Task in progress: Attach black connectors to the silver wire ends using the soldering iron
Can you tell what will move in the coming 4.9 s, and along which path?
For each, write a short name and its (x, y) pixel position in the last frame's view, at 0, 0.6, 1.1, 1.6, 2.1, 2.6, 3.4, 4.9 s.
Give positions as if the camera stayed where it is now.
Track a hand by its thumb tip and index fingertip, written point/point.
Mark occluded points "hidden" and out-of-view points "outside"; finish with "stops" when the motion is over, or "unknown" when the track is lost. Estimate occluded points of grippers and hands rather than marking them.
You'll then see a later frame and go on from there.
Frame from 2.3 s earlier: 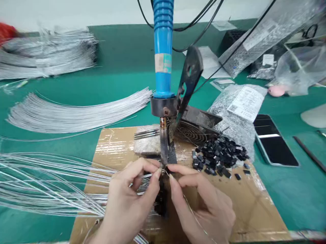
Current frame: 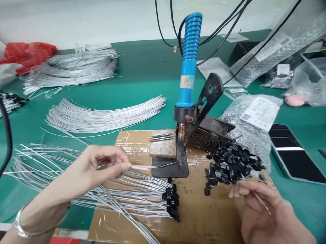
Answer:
thin solder wire: (261, 201) (206, 219) (201, 223) (209, 191) (207, 210) (209, 207) (211, 207) (210, 209)
pair of silver wires: (127, 166) (153, 194) (153, 196) (159, 187) stops
left hand: (130, 166)/(126, 174) (153, 186)/(146, 200) (167, 197)/(169, 200) (173, 184)/(169, 197) (171, 186)/(170, 196) (173, 188)/(169, 200) (173, 187)/(171, 197) (170, 185)/(170, 195)
right hand: (275, 194)/(246, 187) (175, 198)/(178, 212) (180, 199)/(179, 212) (215, 182)/(192, 186) (180, 188)/(173, 185) (181, 190)/(175, 195) stops

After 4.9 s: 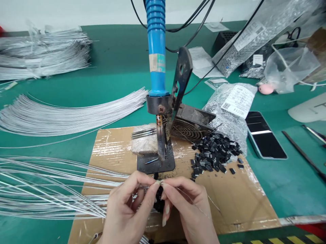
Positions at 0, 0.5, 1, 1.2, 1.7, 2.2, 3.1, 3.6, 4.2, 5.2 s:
thin solder wire: (193, 201) (193, 202) (198, 198) (198, 200) (190, 200) (228, 204) (220, 218) (217, 207) (205, 206) (197, 198)
pair of silver wires: (143, 187) (142, 188) (144, 189) (144, 188) (145, 187) (145, 185) (146, 187) (146, 188) (147, 191) (146, 182)
small black connector: hidden hidden hidden hidden (193, 181) (193, 181) (194, 176) (179, 185) (166, 187) (167, 177)
left hand: (155, 183)/(155, 192) (154, 185)/(156, 194) (155, 186)/(157, 196) (154, 184)/(156, 193) (155, 185)/(156, 189) (155, 182)/(158, 183) (154, 185)/(155, 186) (155, 186)/(155, 189) (162, 187)/(164, 194) (161, 177)/(159, 183)
right hand: (165, 185)/(160, 190) (165, 185)/(161, 191) (166, 185)/(163, 195) (167, 183)/(163, 193) (167, 184)/(161, 188) (200, 176)/(197, 172) (196, 182)/(195, 180) (180, 183)/(179, 182) (169, 182)/(165, 185) (194, 181)/(187, 181)

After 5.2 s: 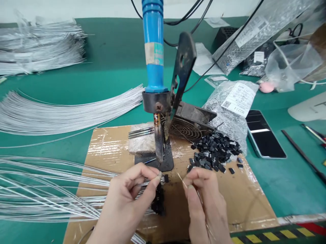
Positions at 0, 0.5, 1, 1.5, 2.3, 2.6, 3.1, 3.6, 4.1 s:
thin solder wire: (196, 200) (191, 207) (189, 204) stops
pair of silver wires: (144, 183) (143, 177) (140, 172) stops
small black connector: (166, 178) (163, 170) (160, 166) stops
left hand: (159, 178)/(157, 184) (157, 172)/(157, 179) (156, 168)/(155, 175) (156, 168)/(156, 174) (156, 168)/(156, 173) (156, 167)/(155, 174) (155, 168)/(156, 173) (154, 170)/(156, 175) (156, 169)/(158, 175)
right hand: (193, 182)/(186, 182) (178, 181)/(181, 195) (173, 177)/(177, 191) (173, 176)/(179, 194) (173, 176)/(178, 193) (172, 178)/(178, 193) (172, 177)/(176, 192) stops

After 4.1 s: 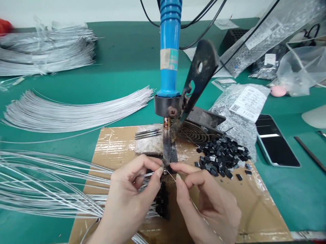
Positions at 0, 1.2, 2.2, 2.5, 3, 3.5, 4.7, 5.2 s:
thin solder wire: (197, 209) (194, 211) (191, 209) (191, 209) (190, 208) (190, 208) (232, 179) (229, 179)
left hand: (162, 171)/(164, 178) (161, 171)/(164, 178) (161, 171)/(163, 179) (160, 172)/(164, 180) (161, 172)/(164, 180) (162, 173)/(165, 180) (119, 126)/(118, 117) (109, 119)/(109, 115)
right hand: (178, 181)/(182, 194) (179, 182)/(180, 194) (179, 181)/(178, 191) (179, 181)/(177, 190) (178, 180)/(176, 189) (178, 181)/(176, 191) (238, 173)/(222, 171) (233, 172)/(216, 175)

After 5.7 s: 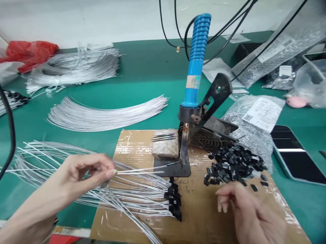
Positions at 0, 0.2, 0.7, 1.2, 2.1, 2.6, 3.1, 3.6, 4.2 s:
thin solder wire: (234, 196) (230, 201) (218, 214) (208, 216) (215, 209) (215, 208) (218, 208) (216, 210) (216, 211)
pair of silver wires: (122, 172) (141, 189) (150, 194) (164, 194) (163, 188) (164, 192) (165, 192) (165, 191) (164, 189)
left hand: (115, 168)/(110, 179) (131, 179)/(126, 195) (136, 181)/(130, 196) (176, 193)/(174, 205) (177, 188)/(175, 197) (178, 189)/(177, 203) (177, 191)/(176, 204) (175, 188)/(177, 198) (181, 187)/(178, 195)

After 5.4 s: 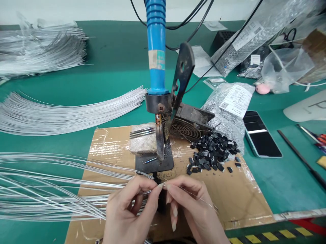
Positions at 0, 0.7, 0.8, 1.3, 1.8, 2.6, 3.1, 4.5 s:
thin solder wire: (198, 198) (191, 195) (208, 191) (217, 204) (217, 203) (201, 200) (200, 201) (191, 196)
pair of silver wires: (146, 192) (146, 189) (145, 188) (147, 188) (147, 189) (146, 190) (146, 190) (143, 171)
small black connector: (189, 172) (189, 172) (189, 172) (186, 174) (184, 179) (166, 185) (166, 186) (162, 165)
left hand: (156, 187)/(156, 196) (156, 185)/(156, 188) (156, 183)/(156, 186) (158, 186)/(159, 188) (157, 186)/(158, 189) (162, 187)/(161, 194) (163, 187)/(162, 194) (157, 168)/(156, 172)
right hand: (168, 184)/(165, 198) (194, 177)/(170, 183) (214, 175)/(183, 179) (188, 174)/(187, 177) (185, 178)/(183, 175) (169, 181)/(166, 184) (171, 181)/(166, 185) (173, 176)/(178, 189)

